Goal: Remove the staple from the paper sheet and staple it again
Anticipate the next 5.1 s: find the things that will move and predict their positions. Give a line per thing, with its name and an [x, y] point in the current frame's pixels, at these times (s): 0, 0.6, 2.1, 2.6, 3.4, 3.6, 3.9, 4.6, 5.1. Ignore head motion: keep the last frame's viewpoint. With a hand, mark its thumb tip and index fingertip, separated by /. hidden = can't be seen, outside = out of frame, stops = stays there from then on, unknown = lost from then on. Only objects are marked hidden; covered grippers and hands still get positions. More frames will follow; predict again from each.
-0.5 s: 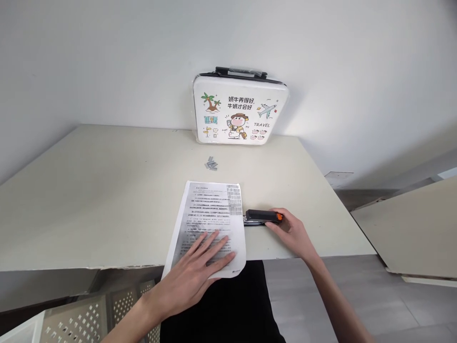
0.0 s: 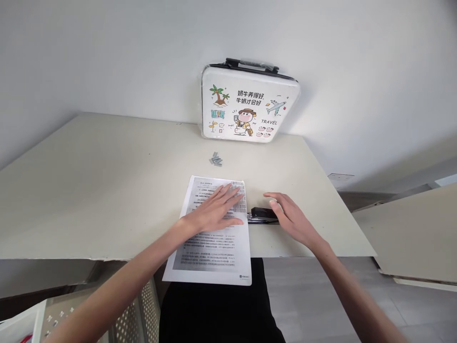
black and orange stapler: [266, 215] [260, 214] [258, 215] [257, 215] [256, 214] [258, 215] [262, 216] [279, 216] [280, 214]
printed paper sheets: [213, 227] [213, 229] [213, 229] [213, 229] [213, 229] [213, 229] [205, 233] stops
left hand: [243, 224]/[245, 195] [253, 226]/[250, 194] [253, 225]/[250, 195] [254, 225]/[250, 196] [252, 224]/[246, 194] [250, 226]/[245, 196] [239, 220]/[241, 197] [192, 218]/[191, 193] [192, 217]/[190, 193]
right hand: [272, 202]/[264, 198] [254, 195]/[246, 194] [251, 199]/[245, 195] [250, 200]/[244, 194] [247, 201]/[242, 193] [257, 198]/[247, 196] [265, 221]/[262, 210] [282, 220]/[284, 214] [284, 219]/[284, 214]

